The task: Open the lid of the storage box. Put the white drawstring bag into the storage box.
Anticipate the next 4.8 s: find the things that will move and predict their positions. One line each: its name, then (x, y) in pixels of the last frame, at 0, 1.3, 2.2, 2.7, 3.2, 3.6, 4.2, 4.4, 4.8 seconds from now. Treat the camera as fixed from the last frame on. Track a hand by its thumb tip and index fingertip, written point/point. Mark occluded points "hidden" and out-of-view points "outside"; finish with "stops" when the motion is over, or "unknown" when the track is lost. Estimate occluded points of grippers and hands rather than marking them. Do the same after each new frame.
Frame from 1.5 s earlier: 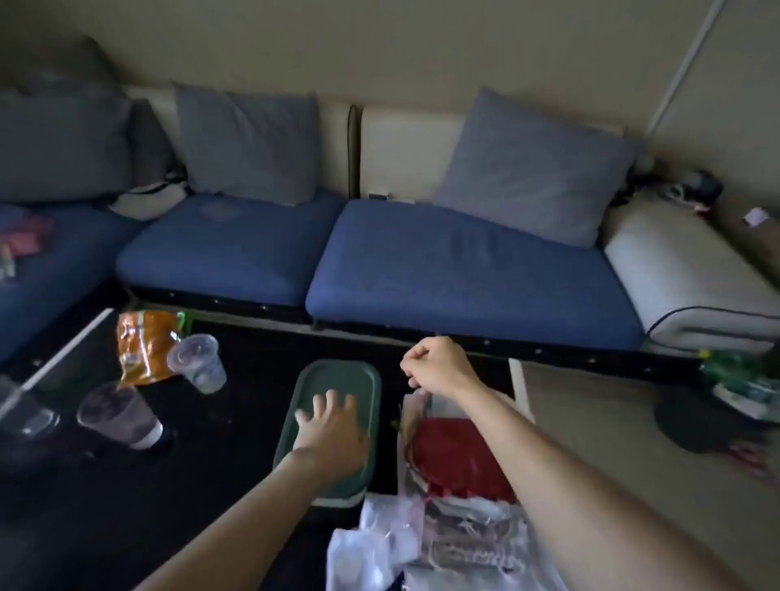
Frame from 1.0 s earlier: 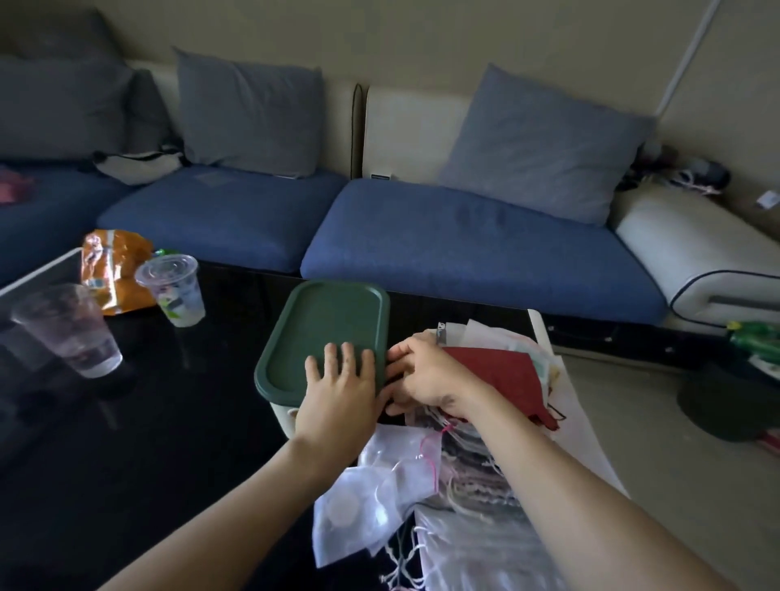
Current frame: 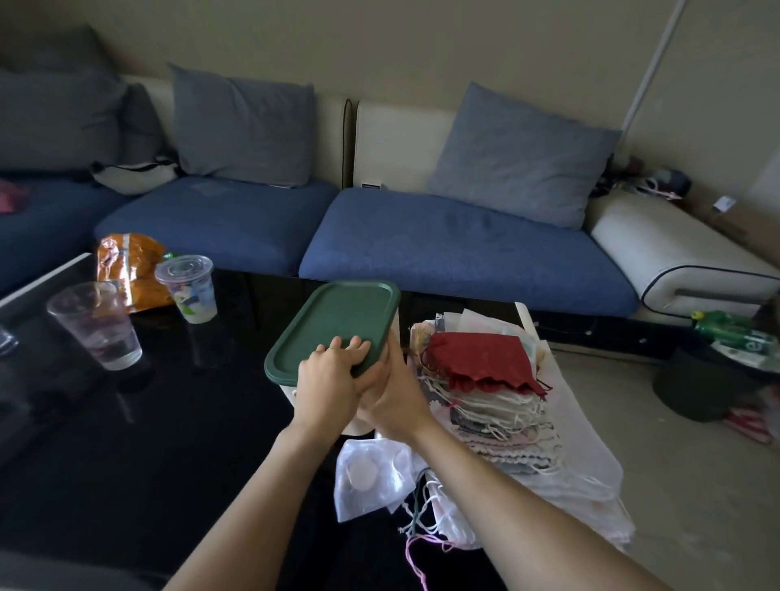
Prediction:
green plastic lid: (335, 327) (259, 337) (256, 383) stops
cream storage box: (341, 390) (343, 341) stops
sheer white drawstring bag with round item: (369, 478) (369, 478) (390, 496) (383, 495) (381, 513) (389, 511) (411, 503) (398, 504) (380, 493)
left hand: (388, 361)/(370, 350) (216, 350)/(215, 349) (427, 426)/(430, 418) (402, 439)/(408, 444) (451, 443)/(451, 453) (449, 463)/(438, 470) (445, 429)/(452, 461) (456, 425)/(462, 454) (452, 444)/(450, 478)
right hand: (350, 392)/(368, 333) (349, 376)/(365, 379) (459, 363)/(456, 364) (453, 436)/(451, 431) (444, 425)/(440, 428) (450, 427)/(448, 428) (480, 417)/(480, 398) (466, 405)/(453, 399) (452, 431)/(460, 455)

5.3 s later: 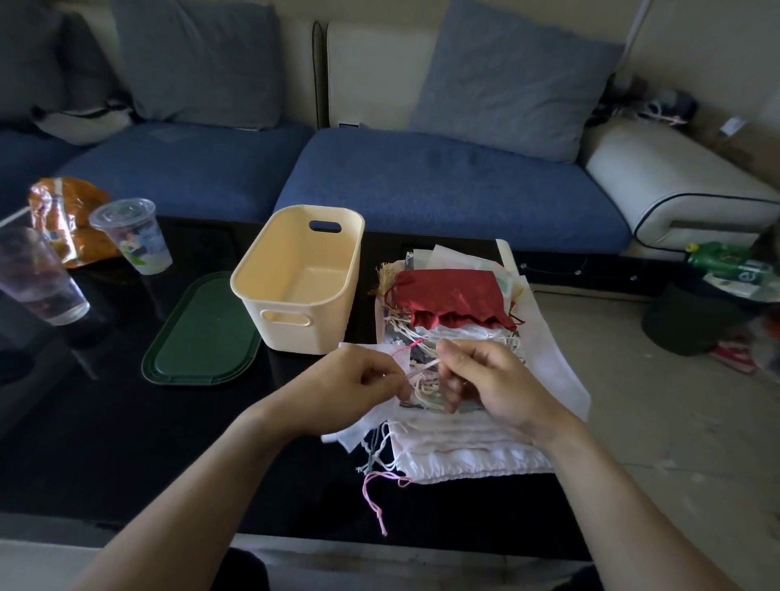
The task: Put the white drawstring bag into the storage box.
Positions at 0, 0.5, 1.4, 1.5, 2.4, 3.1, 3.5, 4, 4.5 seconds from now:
sheer white drawstring bag with round item: (360, 426) (381, 427) (419, 428) (419, 427) (428, 421) (417, 414) (414, 419) (412, 423) (403, 423)
left hand: (409, 374)/(414, 398) (375, 358)/(389, 353) (385, 396)/(412, 396) (381, 386)/(405, 387) (411, 377)/(405, 380) (406, 358)/(408, 357) (407, 363)/(409, 361) (417, 370)/(414, 366) (407, 368)/(409, 362)
right hand: (438, 347)/(445, 384) (378, 417)/(371, 425) (397, 373)/(402, 370) (396, 367)/(400, 367) (428, 353)/(420, 360) (446, 330)/(445, 339) (433, 336)/(434, 348) (424, 353)/(421, 349) (416, 375)/(408, 360)

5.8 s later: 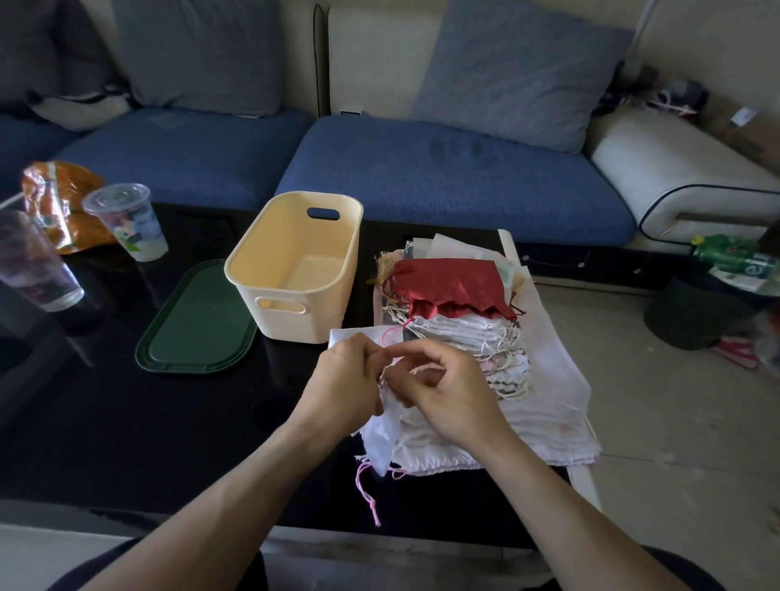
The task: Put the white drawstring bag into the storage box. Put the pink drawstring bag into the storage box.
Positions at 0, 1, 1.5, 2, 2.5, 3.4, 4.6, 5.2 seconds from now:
sheer white drawstring bag with round item: (384, 433) (379, 434) (381, 433) (408, 415) (386, 302) hidden hidden hidden
sheer bag with pink drawstring: (368, 338) (368, 338) (368, 338) (368, 338) (368, 338) (368, 338) (378, 351) (415, 379)
left hand: (376, 349)/(382, 365) (375, 336)/(375, 355) (356, 310)/(359, 327) (360, 290)/(348, 301) (348, 295)/(349, 284) (362, 276)/(376, 272) (367, 301)/(385, 333) (418, 324)/(410, 363)
right hand: (389, 371)/(385, 356) (385, 380)/(390, 390) (389, 373)/(379, 400) (398, 346)/(385, 364) (462, 301)/(455, 308) (421, 337)/(420, 347) (423, 315)/(417, 306) (452, 312)/(448, 326)

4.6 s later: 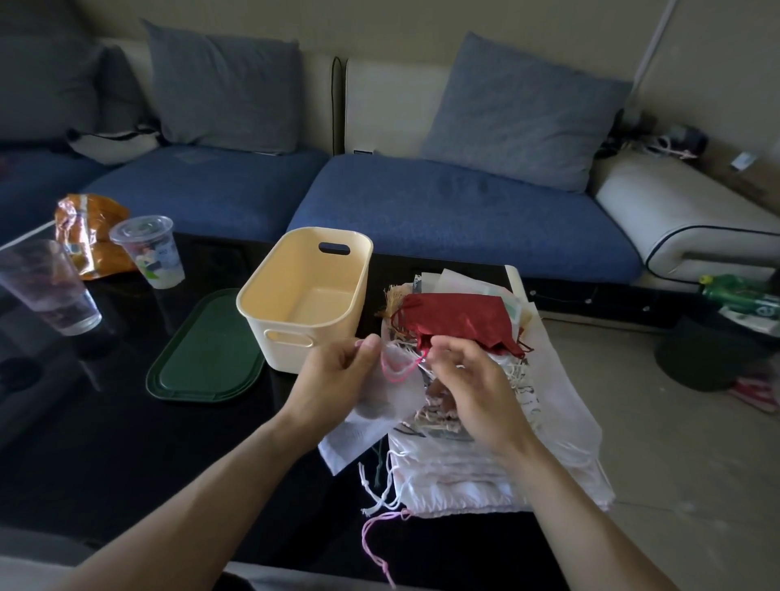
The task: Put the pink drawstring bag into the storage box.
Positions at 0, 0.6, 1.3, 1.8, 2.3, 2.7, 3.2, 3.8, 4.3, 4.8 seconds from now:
sheer bag with pink drawstring: (390, 388) (424, 416) (432, 448) (430, 460) (441, 415) (432, 396) (397, 369) (403, 387) (413, 418) (409, 416)
left hand: (377, 335)/(393, 367) (426, 359)/(418, 398) (426, 415)/(453, 392) (453, 401)/(455, 423) (442, 377)/(455, 370) (427, 362)/(435, 358) (396, 353)/(386, 330) (395, 376)/(410, 350) (397, 382)/(432, 352) (416, 364)/(420, 360)
right hand: (432, 350)/(426, 341) (461, 347)/(457, 362) (470, 341)/(462, 358) (479, 334)/(475, 358) (458, 346)/(454, 361) (439, 373)/(433, 384) (420, 405)/(406, 391) (409, 410)/(409, 407) (414, 383)/(416, 380) (432, 367)/(428, 367)

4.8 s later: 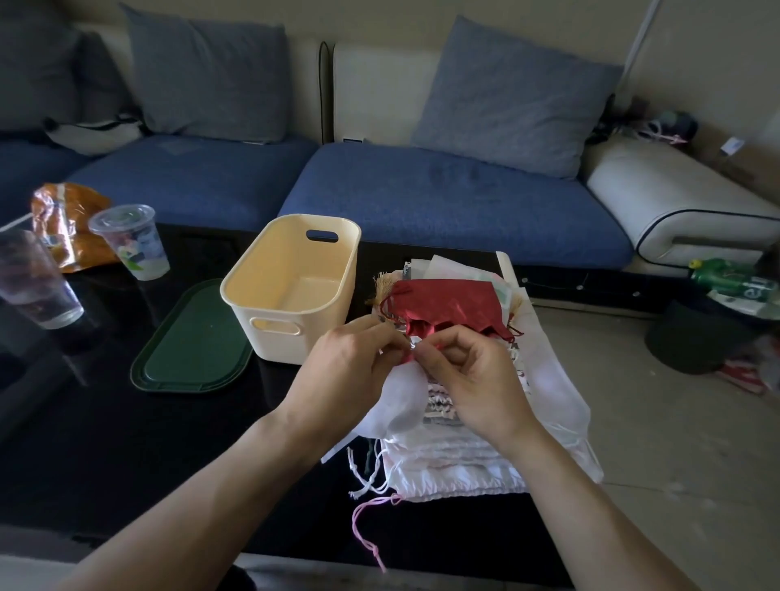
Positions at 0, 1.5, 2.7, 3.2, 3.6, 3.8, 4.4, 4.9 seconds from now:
sheer bag with pink drawstring: (396, 400) (395, 405) (396, 419) (401, 420) (399, 427) (396, 422) (395, 409) (367, 328)
left hand: (403, 348)/(407, 344) (394, 363)/(400, 357) (379, 367)/(382, 373) (374, 346)/(373, 352) (380, 348)/(380, 355) (371, 339)/(373, 343) (357, 309)/(357, 310) (354, 298)/(353, 305)
right hand: (419, 350)/(415, 351) (402, 369)/(395, 363) (381, 385)/(384, 354) (386, 361)/(388, 375) (374, 377)/(397, 396) (386, 381)/(402, 386) (389, 363)/(383, 383) (440, 328)/(434, 332)

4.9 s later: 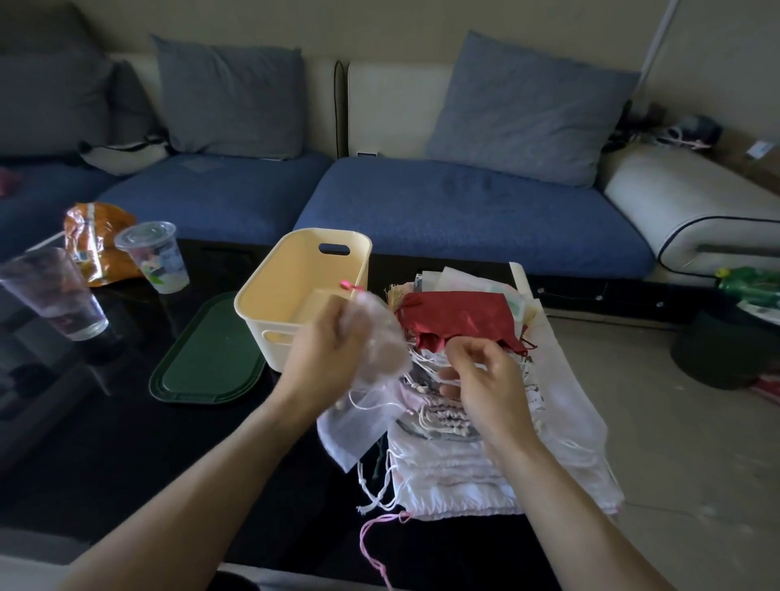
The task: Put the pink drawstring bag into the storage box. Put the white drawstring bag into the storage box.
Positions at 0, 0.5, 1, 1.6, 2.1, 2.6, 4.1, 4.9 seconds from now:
sheer bag with pink drawstring: (375, 341) (303, 299) hidden hidden hidden hidden hidden hidden
sheer white drawstring bag: (356, 426) (356, 426) (356, 426) (375, 418) (373, 450) (415, 404) (405, 466) (378, 446)
left hand: (362, 312)/(362, 319) (315, 267)/(317, 276) (335, 287)/(334, 280) (388, 413)/(374, 368) (399, 415)/(385, 403) (387, 389)/(386, 394) (435, 390)/(432, 418) (389, 369)/(395, 369)
right hand: (449, 342)/(443, 345) (462, 338)/(427, 372) (454, 335)/(424, 373) (403, 397)/(403, 400) (394, 412)/(405, 418) (459, 347)/(453, 348) (496, 312)/(478, 327) (405, 399)/(408, 375)

